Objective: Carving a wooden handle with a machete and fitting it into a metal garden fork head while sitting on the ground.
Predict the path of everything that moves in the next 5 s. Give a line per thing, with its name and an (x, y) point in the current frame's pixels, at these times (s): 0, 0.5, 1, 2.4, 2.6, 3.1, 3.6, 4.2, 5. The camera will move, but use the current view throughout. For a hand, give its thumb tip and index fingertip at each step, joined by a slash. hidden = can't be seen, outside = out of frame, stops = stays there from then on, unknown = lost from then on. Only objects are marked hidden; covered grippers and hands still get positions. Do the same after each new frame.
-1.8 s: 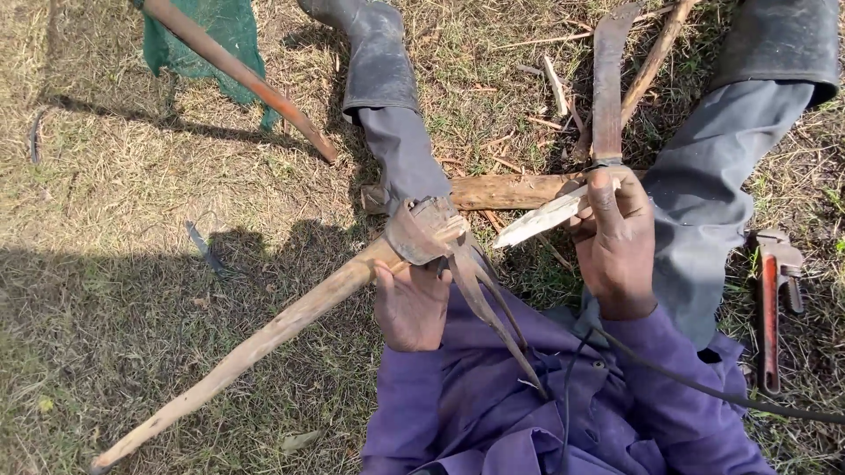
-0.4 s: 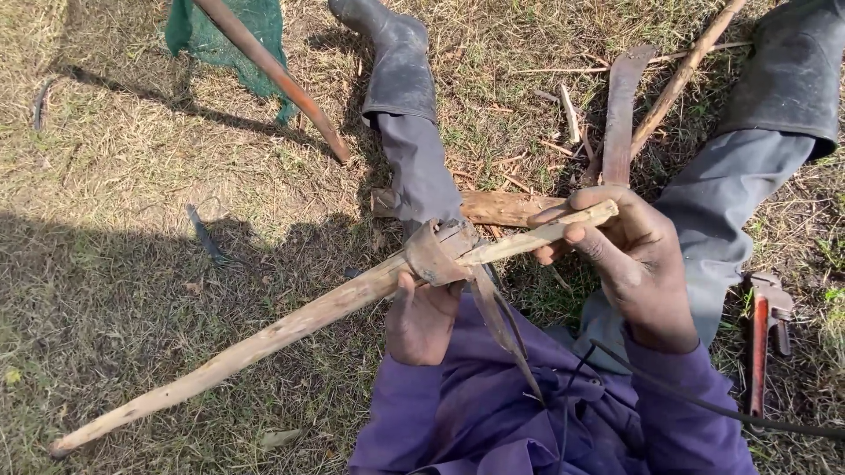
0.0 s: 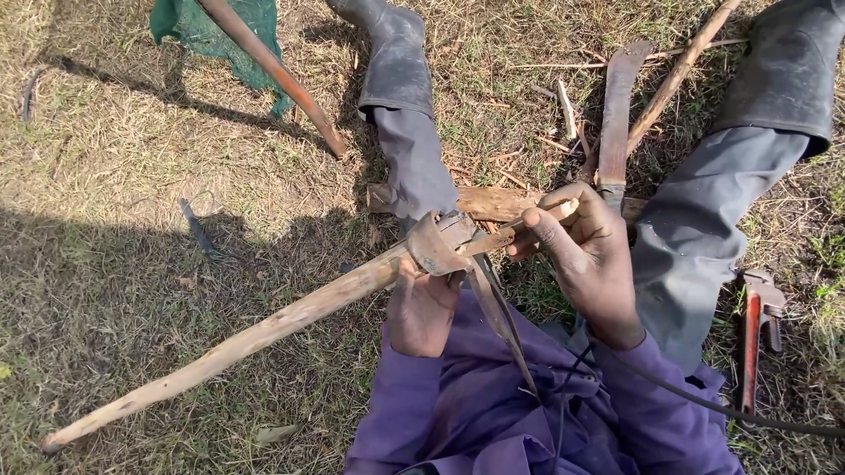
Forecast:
garden fork with wooden handle: (317, 305) (336, 273) (334, 281) (340, 277) (331, 288) (322, 293) (332, 287) (333, 289) (343, 275)
carved wooden wedge: (512, 232) (506, 188) (499, 199) (502, 185) (503, 187) (501, 186) (497, 189) stops
red pipe wrench: (754, 332) (754, 332) (754, 332) (760, 327) (763, 331) outside (576, 182) (570, 184) (648, 146)
left hand: (400, 270)/(402, 247) (423, 208)/(454, 218) (447, 229)/(451, 239) (498, 198)/(486, 184) (504, 200)/(487, 184) (503, 203)/(487, 183) (495, 207)/(484, 191) (491, 209)/(483, 195) (451, 242)/(475, 193)
right hand: (533, 213)/(541, 212) (510, 163)/(515, 178) (504, 174)/(510, 188) (728, 346)/(754, 362) (728, 363)/(751, 370) (816, 319)/(809, 335) (569, 228)/(574, 230) (566, 233)/(573, 224) (616, 208)/(627, 197)

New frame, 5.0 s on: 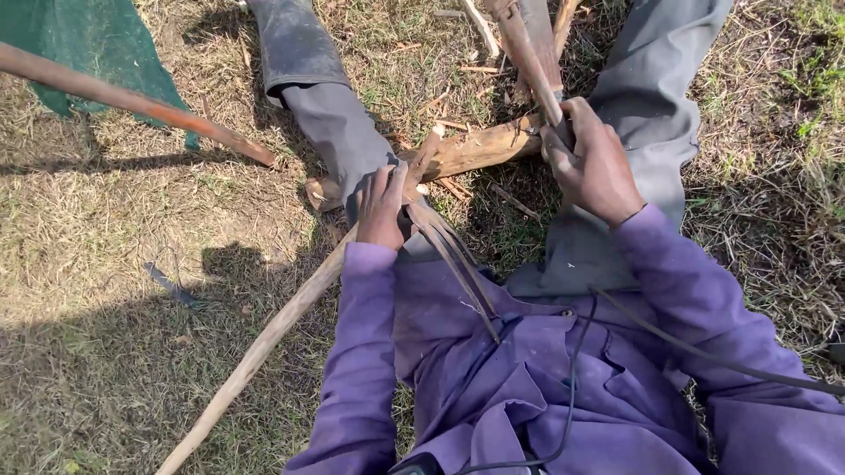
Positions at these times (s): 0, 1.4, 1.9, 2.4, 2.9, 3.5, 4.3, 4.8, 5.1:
carved wooden wedge: (424, 156) (425, 158) (426, 150) (428, 157) (420, 148) (418, 152) (435, 142) (431, 156) (436, 151)
red pipe wrench: (531, 66) (574, 30) outside (642, 6) (533, 48) (513, 60) (561, 21) outside (504, 66)
left hand: (402, 220)/(404, 163) (378, 222)/(374, 189) (374, 203)/(374, 189) (376, 191)/(376, 192) (373, 192)/(372, 191) (373, 206)/(369, 191) (390, 194)/(383, 177) (388, 194)/(379, 175) (387, 189)/(382, 182)
right hand: (542, 133)/(551, 116) (558, 92)/(571, 92) (598, 36)/(605, 41) (606, 50)/(618, 27) (571, 113)/(574, 93) (557, 126)/(561, 105) outside (619, 51)/(641, 58) (547, 111)/(559, 116)

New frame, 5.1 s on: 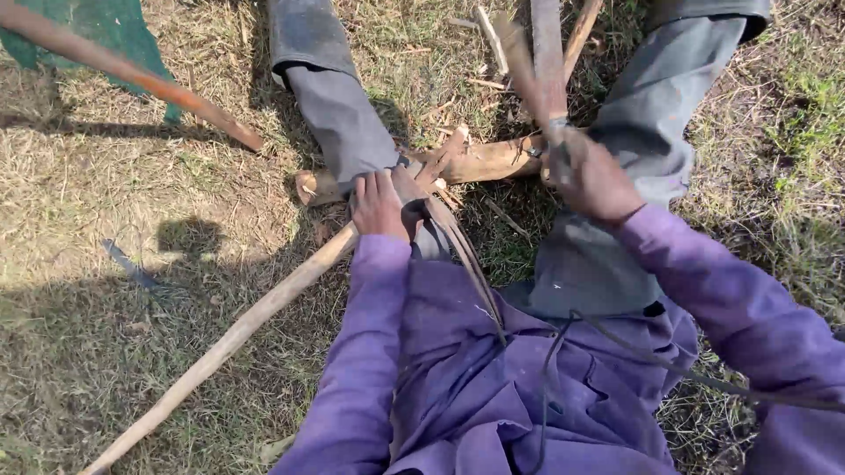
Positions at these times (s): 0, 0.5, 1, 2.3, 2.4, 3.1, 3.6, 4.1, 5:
garden fork with wooden handle: (288, 289) (277, 305) (277, 287) (276, 308) (283, 290) (277, 288) (286, 295) stops
carved wooden wedge: (441, 157) (442, 166) (442, 153) (445, 166) (441, 161) (437, 162) (443, 162) (449, 160) (428, 177)
red pipe wrench: (531, 86) (683, 26) hidden hidden (617, 34) (477, 162) (670, 20) (749, 22) (489, 173)
right hand: (561, 134)/(572, 141) (645, 66)/(642, 62) (716, 30)/(715, 40) (683, 34)/(689, 46) (595, 120)/(599, 115) (527, 201)/(530, 192) (589, 132)/(594, 129) (703, 70)/(708, 67) (536, 227)/(547, 222)

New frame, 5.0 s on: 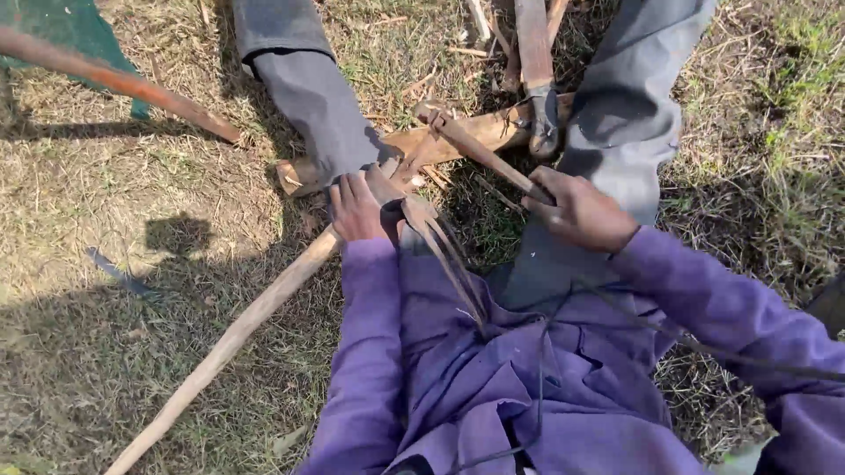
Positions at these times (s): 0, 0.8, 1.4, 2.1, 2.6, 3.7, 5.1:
garden fork with wooden handle: (277, 292) (289, 298) (271, 297) (295, 258) (279, 248) (274, 239) (284, 261)
carved wooden wedge: (415, 158) (424, 159) (424, 150) (407, 125) (422, 113) (420, 103) (428, 124)
red pipe wrench: (478, 150) (602, 27) (495, 163) (469, 120) outside outside outside
left hand: (370, 176)/(362, 177) (376, 181)/(370, 169) (381, 200)/(362, 178) (364, 137)/(356, 136) (368, 140)/(367, 136) stops
right hand: (529, 203)/(540, 198) (636, 110)/(645, 109) (547, 204)/(548, 189) (527, 153)/(534, 143) (587, 61)/(595, 54) outside outside

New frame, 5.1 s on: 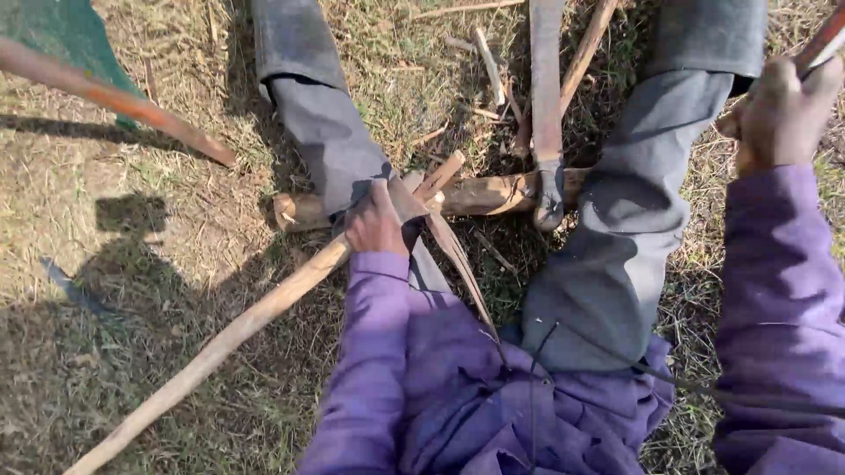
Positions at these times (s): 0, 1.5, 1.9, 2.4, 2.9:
garden fork with wooden handle: (275, 302) (276, 300) (274, 305) (259, 310) (264, 329)
carved wooden wedge: (441, 175) (441, 183) (440, 181) (435, 173) (430, 189)
red pipe wrench: (821, 44) (527, 193) (536, 193) (532, 198) (528, 198)
left hand: (379, 186)/(379, 183) (431, 253)/(392, 229) (472, 238)/(424, 220) (488, 272)/(470, 245) (385, 259)/(452, 266)
right hand: (765, 78)/(770, 72) (538, 253)/(540, 256) (532, 244)/(534, 247) (530, 235)/(529, 245) (538, 201)/(515, 222)

